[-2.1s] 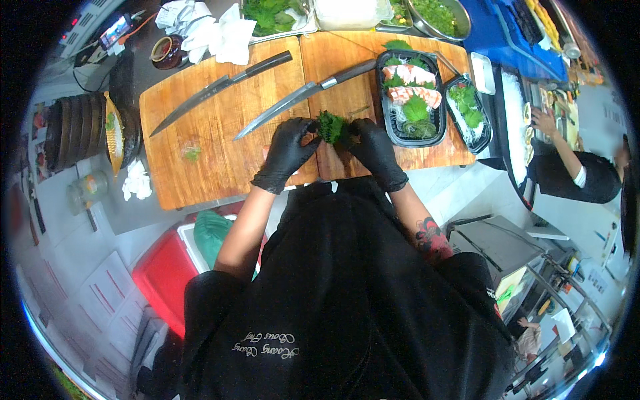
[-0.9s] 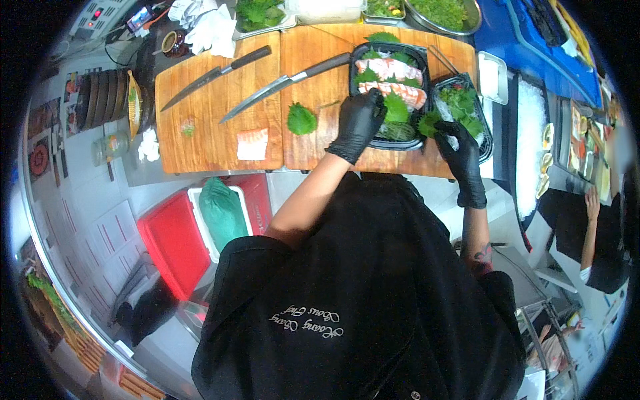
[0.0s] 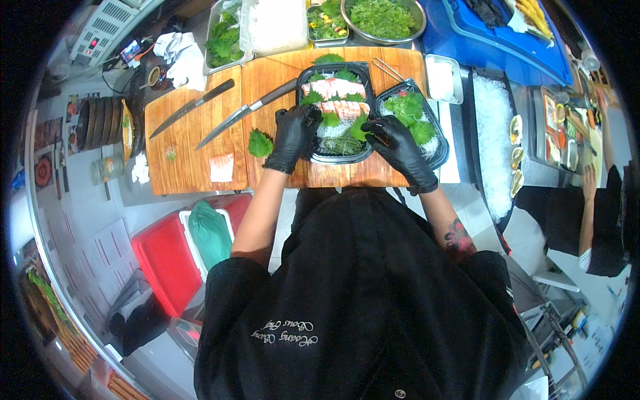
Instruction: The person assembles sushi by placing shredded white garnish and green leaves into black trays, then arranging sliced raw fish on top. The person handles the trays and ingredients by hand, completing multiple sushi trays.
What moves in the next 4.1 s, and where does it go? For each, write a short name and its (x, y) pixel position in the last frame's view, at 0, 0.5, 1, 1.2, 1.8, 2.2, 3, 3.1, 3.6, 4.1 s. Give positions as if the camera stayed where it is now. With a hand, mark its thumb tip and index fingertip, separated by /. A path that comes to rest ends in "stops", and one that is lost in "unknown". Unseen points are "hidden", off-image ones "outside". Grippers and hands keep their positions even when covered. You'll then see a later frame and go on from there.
green shiso leaf: (358, 128) (345, 119) (342, 121) (347, 118) (342, 122) stops
left hand: (319, 123)/(318, 115) (321, 121)/(318, 111) (323, 121)/(320, 112) (345, 135)/(345, 129) (267, 155)/(265, 141) (230, 162)/(231, 149) (229, 166)/(234, 160) (229, 165)/(233, 158) (221, 186)/(220, 172) (221, 173)/(220, 161)
right hand: (370, 141)/(366, 127) (359, 133)/(358, 123) (356, 131)/(357, 124) (358, 129)/(363, 123) (318, 155)/(316, 144) (241, 161)/(239, 145) (221, 167)/(230, 156) (226, 168)/(231, 157) (214, 185)/(211, 171) (229, 171)/(228, 151)

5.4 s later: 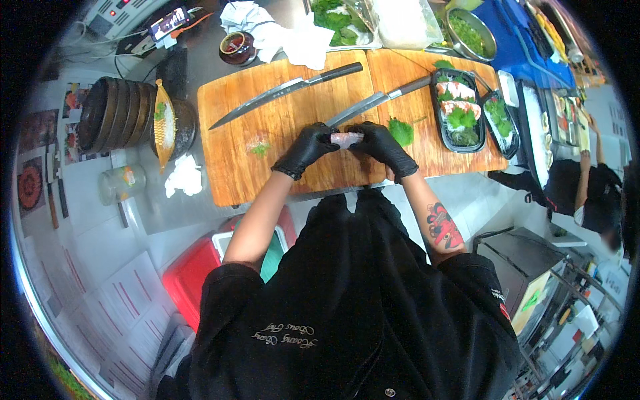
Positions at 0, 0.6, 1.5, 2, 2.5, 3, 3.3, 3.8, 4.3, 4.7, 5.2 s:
stack of raw fish slices: (346, 139) (345, 144) (467, 128) (463, 123) stops
small leafy green garnish: (493, 110) (493, 110) (493, 110) (493, 110) (493, 110) (493, 110) (493, 110) (490, 117) (487, 123) (484, 129) (451, 138)
left hand: (343, 145)/(339, 139) (351, 141)/(346, 142) (469, 129)/(468, 123) (448, 120)/(445, 114) (458, 145)/(461, 133) (447, 147)/(448, 138) (447, 147)/(450, 134) (443, 151)/(443, 140) (449, 152)/(447, 135) (451, 148)/(450, 140) (448, 142)/(444, 134)
right hand: (353, 147)/(351, 132) (351, 150)/(349, 137) (465, 132)/(461, 116) (463, 127)/(463, 115) (470, 144)/(470, 131) (469, 139)/(468, 129) (460, 142)/(460, 132) (486, 106)/(484, 101) (509, 123)/(506, 117) (490, 136)/(487, 128) (460, 143)/(457, 135)

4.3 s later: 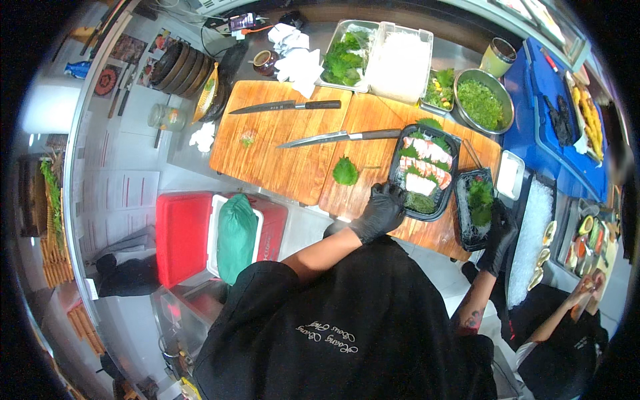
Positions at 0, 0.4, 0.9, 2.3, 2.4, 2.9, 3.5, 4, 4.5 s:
large black sushi tray: (423, 172) (423, 172) (423, 172) (423, 172) (423, 172) (423, 172) (423, 172) (420, 171) (439, 182)
stack of raw fish slices: (420, 184) (420, 184) (420, 184) (420, 184) (420, 184) (420, 184) (420, 184) (416, 183) (430, 202)
small leafy green garnish: (461, 197) (456, 202) (401, 193) (401, 190) (401, 190) (401, 190) (401, 190) (397, 193) (401, 213)
left hand: (402, 210)/(406, 192) (398, 204)/(403, 196) (398, 197)/(400, 189) (365, 192)/(365, 179) (366, 196)/(365, 183) (389, 203)/(390, 187) (388, 202)/(391, 181) (389, 188)/(394, 176) (388, 211)/(397, 187)
right hand: (495, 210)/(496, 202) (462, 214)/(465, 206) (413, 203)/(414, 195) (477, 183)/(479, 174) (475, 182)/(478, 174) (405, 204)/(405, 194) (413, 204)/(414, 194) (437, 208)/(439, 207) (448, 230)/(460, 217)

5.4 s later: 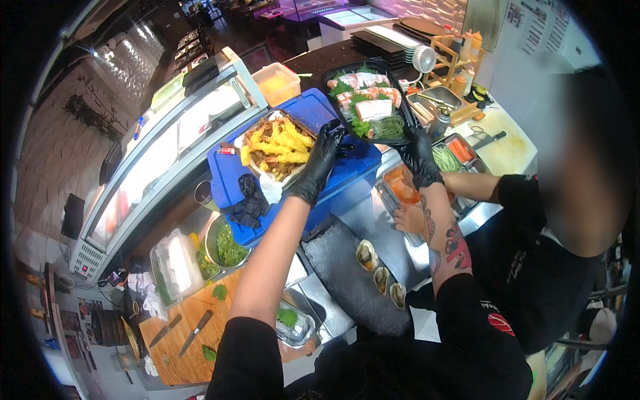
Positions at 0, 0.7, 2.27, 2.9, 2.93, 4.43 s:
small black tray with shredded white garnish: (293, 325) (293, 325) (293, 325) (287, 312) (287, 312) (271, 317)
green shiso leaf: (209, 353) (209, 353) (205, 371) (242, 348) (247, 343) (211, 363)
green shiso leaf: (270, 306) (270, 306) (270, 306) (278, 302) (279, 301) (218, 356)
green shiso leaf: (288, 318) (288, 318) (288, 318) (294, 313) (294, 312) (264, 319)
left hand: (341, 136)/(341, 126) (288, 393)/(293, 384) (215, 372)/(214, 365) (252, 346)/(250, 335) (258, 341)/(256, 331) (222, 362)/(225, 354)
right hand: (408, 123)/(400, 113) (378, 101)/(374, 100) (265, 343)/(262, 338) (302, 310)/(299, 304) (302, 310)/(299, 304) (271, 312)/(266, 304)

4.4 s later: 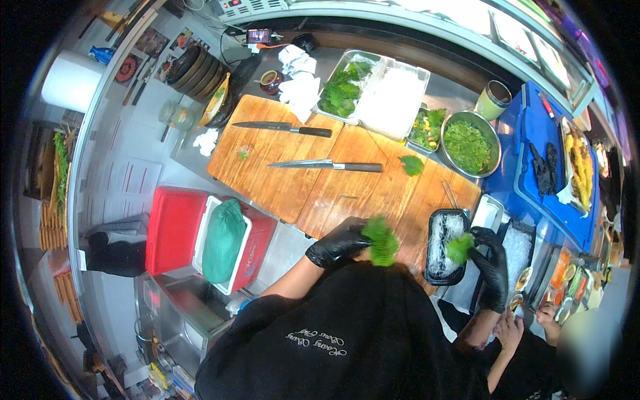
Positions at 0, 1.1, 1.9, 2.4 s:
green shiso leaf: (380, 240) (329, 172) hidden hidden
green shiso leaf: (377, 231) (352, 190) hidden hidden
green shiso leaf: (459, 248) (350, 195) hidden hidden
green shiso leaf: (412, 165) (412, 165) (428, 145) hidden
left hand: (374, 242)/(382, 234) (339, 199)/(346, 187) (323, 99)/(326, 78) (272, 190)/(281, 182)
right hand: (472, 251)/(475, 240) (398, 205)/(402, 198) (427, 153)/(431, 154) (357, 127)/(367, 114)

